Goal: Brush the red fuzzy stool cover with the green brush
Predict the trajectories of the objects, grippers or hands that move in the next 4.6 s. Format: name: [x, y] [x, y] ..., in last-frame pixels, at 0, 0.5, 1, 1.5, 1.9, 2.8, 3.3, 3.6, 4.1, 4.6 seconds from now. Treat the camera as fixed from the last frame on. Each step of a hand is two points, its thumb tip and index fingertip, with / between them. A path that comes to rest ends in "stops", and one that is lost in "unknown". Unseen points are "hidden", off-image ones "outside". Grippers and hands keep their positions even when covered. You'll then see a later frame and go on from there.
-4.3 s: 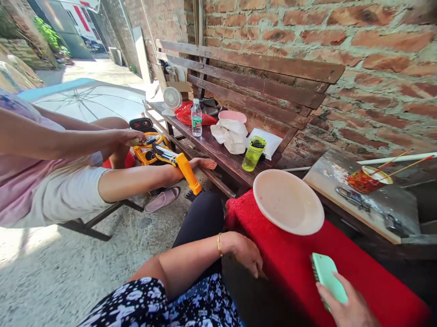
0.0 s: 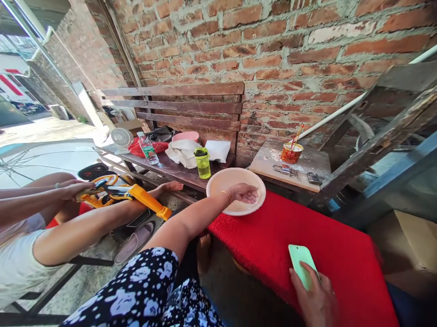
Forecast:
green scrub brush: [303, 265] [317, 273] [341, 286] [352, 297] [347, 295] [342, 293] [347, 297] [345, 297] [262, 250] [265, 239]
left hand: [261, 188]/[260, 196] [288, 249]/[288, 247] [306, 265]/[298, 239] [279, 236]/[270, 216] [283, 274]/[287, 252] [264, 183]/[266, 188] [319, 273]/[321, 257] [267, 248]/[271, 229] [238, 241]/[246, 232] [240, 241]/[247, 232]
right hand: [293, 272]/[301, 262] [308, 273]/[315, 269] [332, 282]/[336, 284] [350, 293]/[353, 294] [345, 292]/[348, 292] [341, 293]/[343, 294] [346, 295]/[347, 295] [343, 297]/[345, 295] [258, 255]/[259, 248] [260, 245]/[265, 238]

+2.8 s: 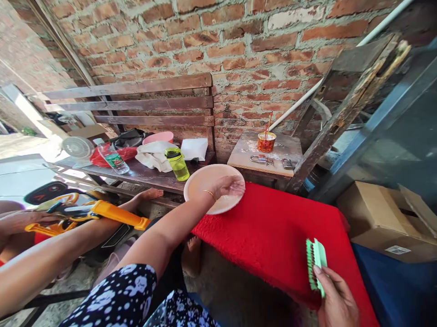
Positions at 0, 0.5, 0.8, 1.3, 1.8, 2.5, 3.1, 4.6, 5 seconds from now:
green scrub brush: [317, 266] [320, 269] [319, 269] [245, 243] [248, 231] [244, 223] [250, 215] [250, 215] [273, 206]
left hand: [242, 176]/[244, 181] [297, 253]/[299, 237] [252, 239]/[254, 219] [223, 238]/[231, 227] stops
right hand: [315, 267]/[318, 267] [319, 268]/[321, 267] [317, 271]/[320, 267] [242, 249]/[243, 241] [243, 239]/[248, 231] [241, 230]/[244, 223] [248, 223]/[251, 219] [249, 221]/[252, 219] [266, 211]/[272, 210]

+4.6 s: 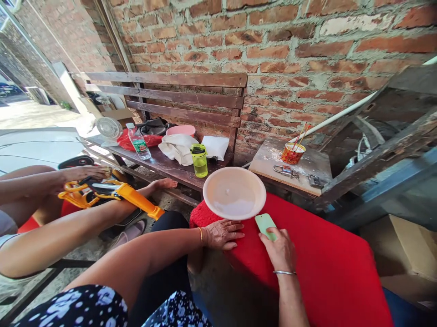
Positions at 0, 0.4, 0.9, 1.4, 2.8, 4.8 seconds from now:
green scrub brush: [267, 227] [294, 223] [306, 227] [346, 254] [259, 260] outside
right hand: [266, 233]/[269, 232] [287, 227]/[292, 227] [297, 230]/[303, 232] [331, 247]/[343, 258] [259, 269]/[261, 261] outside

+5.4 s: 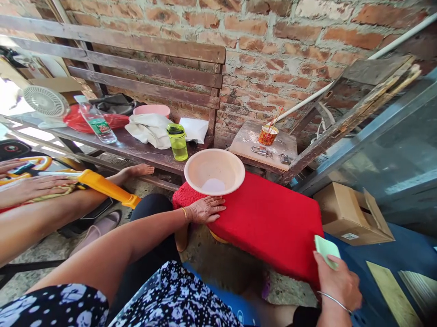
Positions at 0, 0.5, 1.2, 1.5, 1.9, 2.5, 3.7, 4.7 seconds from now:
green scrub brush: [328, 252] [280, 224] [315, 241] [264, 214] [324, 240] [324, 240] [291, 206] [254, 187]
right hand: [312, 244]/[320, 251] [276, 232]/[282, 231] [302, 239]/[309, 243] [261, 220]/[265, 217] [308, 234]/[317, 238] [310, 236]/[318, 239] [285, 210]/[289, 210] [251, 193]/[255, 191]

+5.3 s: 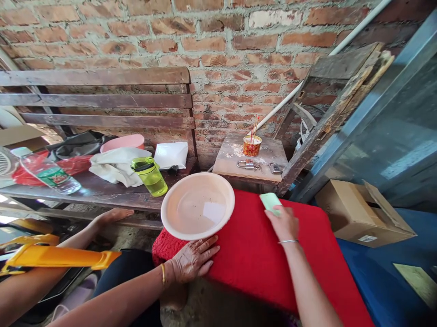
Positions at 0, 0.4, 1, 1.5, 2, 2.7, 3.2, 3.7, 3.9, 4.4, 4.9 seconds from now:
green scrub brush: [272, 204] [287, 200] [329, 224] [335, 230] [320, 233] [337, 239] [343, 240] [290, 222] [250, 228] [357, 248] [288, 241]
right hand: [270, 211]/[275, 210] [283, 206]/[287, 205] [324, 231]/[327, 233] [328, 234]/[330, 233] [315, 238]/[320, 238] [326, 242]/[327, 236] [330, 241]/[333, 236] [285, 230]/[286, 222] [250, 237]/[249, 227] [340, 244]/[348, 244] [284, 252]/[284, 242]

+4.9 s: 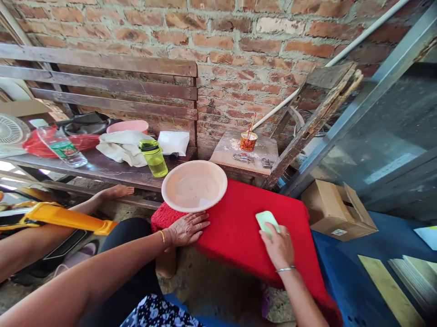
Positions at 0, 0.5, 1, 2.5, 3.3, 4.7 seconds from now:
green scrub brush: [268, 224] [269, 239] [346, 279] hidden [268, 240] [288, 226]
right hand: [264, 232]/[265, 225] [263, 248]/[267, 241] [326, 270]/[334, 269] unknown

